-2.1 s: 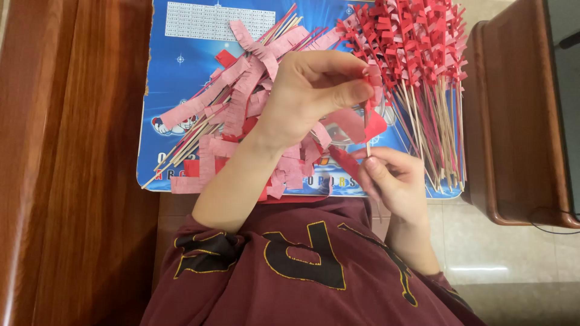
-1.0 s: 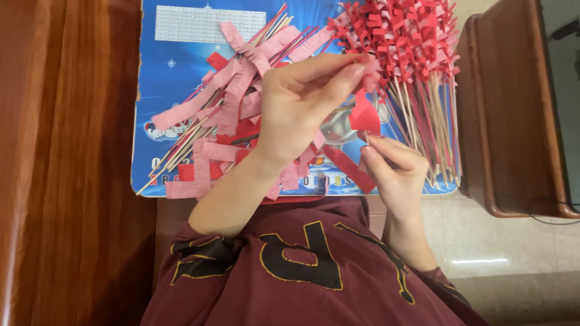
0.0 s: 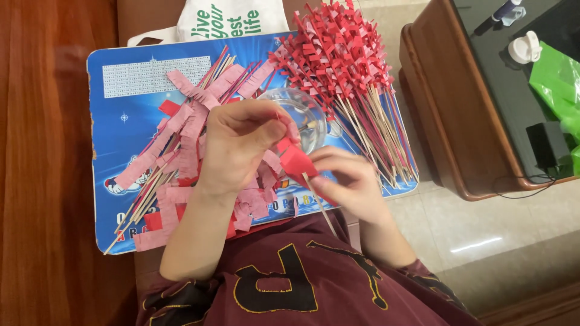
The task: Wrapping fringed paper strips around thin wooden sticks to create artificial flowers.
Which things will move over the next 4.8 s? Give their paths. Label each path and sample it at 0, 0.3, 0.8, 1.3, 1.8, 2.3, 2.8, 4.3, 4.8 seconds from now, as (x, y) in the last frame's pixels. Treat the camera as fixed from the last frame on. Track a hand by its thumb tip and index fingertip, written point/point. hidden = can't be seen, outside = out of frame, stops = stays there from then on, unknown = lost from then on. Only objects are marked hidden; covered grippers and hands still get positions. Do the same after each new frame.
thin pale wooden stick: (308, 181) (302, 179) (299, 146) (296, 144) (301, 141) (299, 151) (306, 156) (300, 145) (297, 137)
red and pink fringed paper strip: (294, 156) (311, 156) (263, 128) (264, 122) (272, 114) (269, 127) (290, 123) (298, 117) (288, 116)
left hand: (280, 128)/(285, 121) (273, 116)/(278, 109) (222, 81)/(229, 71) (229, 82)/(236, 71) (250, 85)/(258, 66) (246, 90)/(258, 79) (264, 100)/(284, 97) (272, 106)/(284, 96) (271, 104)/(282, 97)
right hand: (314, 183)/(308, 172) (340, 169)/(337, 163) (312, 180)/(316, 147) (311, 161)/(308, 145) (315, 161)/(309, 144) (317, 170)/(306, 157) (322, 166)/(307, 160) (314, 165)/(301, 161) (311, 170)/(306, 148)

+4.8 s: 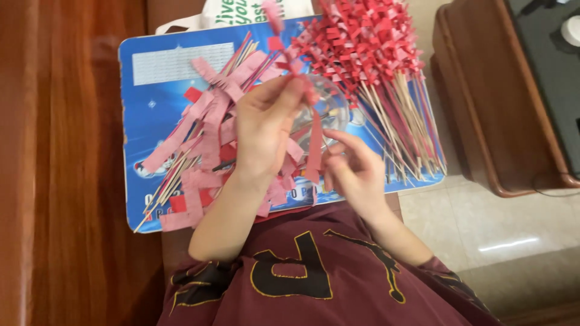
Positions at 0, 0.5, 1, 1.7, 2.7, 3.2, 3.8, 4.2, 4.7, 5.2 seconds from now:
thin pale wooden stick: (319, 122) (314, 127) (308, 130) (321, 141) (325, 121) (329, 123) (330, 124) (326, 121) (325, 120) (294, 121)
red and pink fringed paper strip: (310, 100) (307, 99) (296, 100) (304, 103) (322, 87) (327, 92) (327, 90) (320, 82) (315, 82) (284, 77)
left hand: (293, 87)/(304, 80) (290, 97)/(302, 90) (290, 111)/(303, 108) (301, 115)/(314, 101) (309, 97)/(322, 94) (313, 110)/(331, 108) (314, 110)/(329, 103) (313, 104)/(327, 101) (311, 106)/(324, 101) (278, 82)/(283, 80)
right hand: (332, 157)/(328, 134) (332, 157)/(320, 145) (331, 163)/(315, 157) (341, 158)/(324, 159) (330, 145)/(321, 132) (342, 149)/(323, 150) (344, 147)/(323, 144) (337, 144)/(317, 140) (344, 139)/(320, 146) (323, 117)/(315, 110)

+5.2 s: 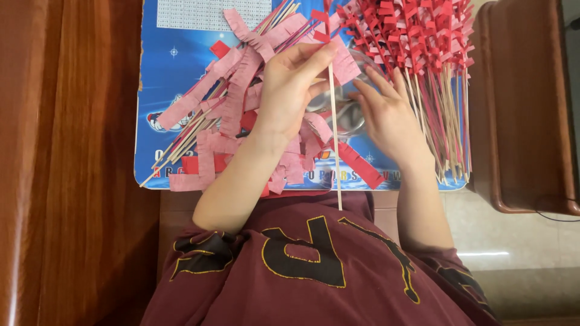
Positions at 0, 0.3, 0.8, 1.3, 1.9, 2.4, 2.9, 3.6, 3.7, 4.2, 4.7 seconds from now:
thin pale wooden stick: (333, 98) (333, 95) (329, 97) (343, 95) (340, 87) (346, 90) (339, 89) (359, 92) (362, 92) (365, 97) (367, 98)
red and pink fringed paper strip: (333, 47) (333, 47) (328, 42) (345, 44) (327, 35) (345, 43) (327, 36) (344, 43) (347, 43) (359, 44) (363, 45)
left hand: (326, 51)/(331, 51) (325, 51)/(330, 49) (321, 52)/(325, 50) (339, 61)/(347, 56) (327, 49)/(330, 48) (341, 61)/(342, 64) (330, 54)/(331, 50) (341, 70)/(359, 65) (348, 78)/(368, 78) (359, 83)/(366, 72) (363, 89)/(377, 75)
right hand: (360, 99)/(352, 91) (357, 96)/(352, 83) (398, 83)/(380, 62) (372, 106)/(358, 88) (346, 118)/(348, 94) (390, 94)/(373, 63) (344, 114)/(349, 102) (377, 118)/(365, 110) (383, 117)/(368, 110) (367, 124)/(362, 107) (378, 122)/(358, 112)

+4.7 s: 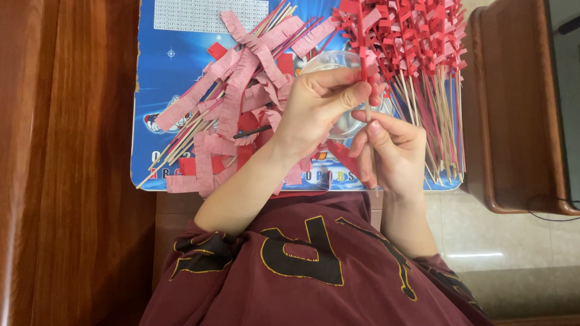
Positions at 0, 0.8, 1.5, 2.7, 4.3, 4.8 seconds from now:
thin pale wooden stick: (366, 100) (345, 85) (345, 89) hidden hidden hidden
red and pink fringed paper strip: (362, 47) (336, 20) (332, 34) hidden hidden hidden
left hand: (363, 91)/(376, 77) (349, 94)/(361, 94) (354, 113)/(362, 112) (202, 76)/(198, 54) unknown
right hand: (377, 123)/(357, 113) (358, 136)/(350, 122) (363, 141)/(356, 133) (415, 115)/(426, 104) (409, 89)/(408, 81) (401, 82)/(400, 74)

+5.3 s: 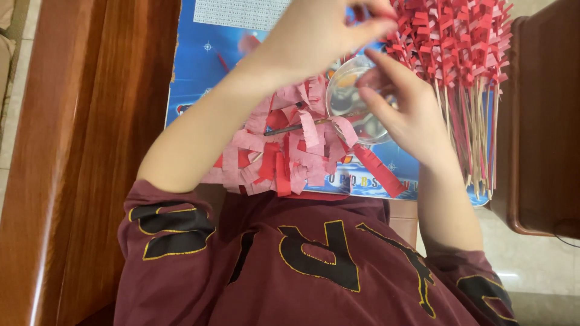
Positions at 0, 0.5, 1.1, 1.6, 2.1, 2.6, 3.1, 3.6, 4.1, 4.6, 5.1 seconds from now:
thin red-sided wooden stick: (379, 32) (496, 102) (482, 95) (479, 89) (452, 122) (418, 143) (405, 124) (410, 97) (460, 79) (461, 92) (436, 90)
pink fringed paper strip with red backing: hidden hidden hidden hidden (239, 74) (229, 57) (222, 33) (271, 31) (408, 133) (403, 139) (379, 73)
left hand: (395, 39)/(393, 30) (279, 19)/(277, 4) (234, 46)/(228, 23) (224, 111)/(217, 81) (221, 99)/(219, 89) (202, 74)/(202, 71) (224, 41)/(231, 36) (277, 40)/(270, 27) (409, 124)/(435, 64) (413, 129)/(428, 108) (387, 20)/(390, 2)
right hand: (368, 92)/(369, 59) (486, 88)/(468, 85) (461, 84)/(444, 88) (456, 80)/(439, 85) (428, 112)/(421, 103) (438, 147)/(418, 142) (415, 148)/(409, 143) (415, 127)/(406, 118) (417, 124)/(418, 105) (408, 129)/(417, 120) (424, 145)/(440, 115)

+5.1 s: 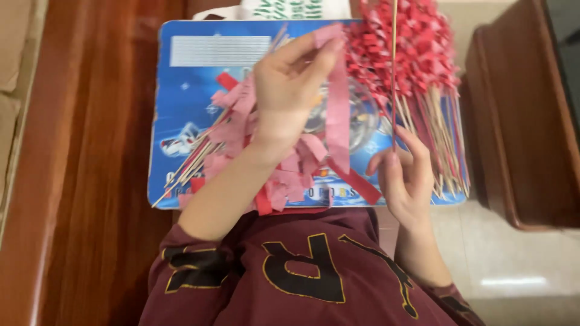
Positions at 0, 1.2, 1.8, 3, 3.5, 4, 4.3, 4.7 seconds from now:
thin red-sided wooden stick: (394, 104) (369, 119) (375, 115) (383, 108) (369, 113) (368, 124) stops
pink fringed paper strip with red backing: (337, 95) (330, 96) (341, 95) (347, 96) (339, 98) (341, 99) (341, 106) (342, 101)
left hand: (336, 50)/(337, 35) (357, 51)/(353, 51) (356, 52)/(361, 52) (351, 49)/(360, 36) (354, 53)/(356, 35) (356, 56)/(333, 6) (358, 59)/(337, 3) (356, 60)/(333, 8)
right hand: (391, 155)/(401, 127) (377, 160)/(377, 136) (381, 160)/(378, 137) (391, 154)/(388, 139) (380, 160)/(381, 145) (376, 161)/(378, 147) stops

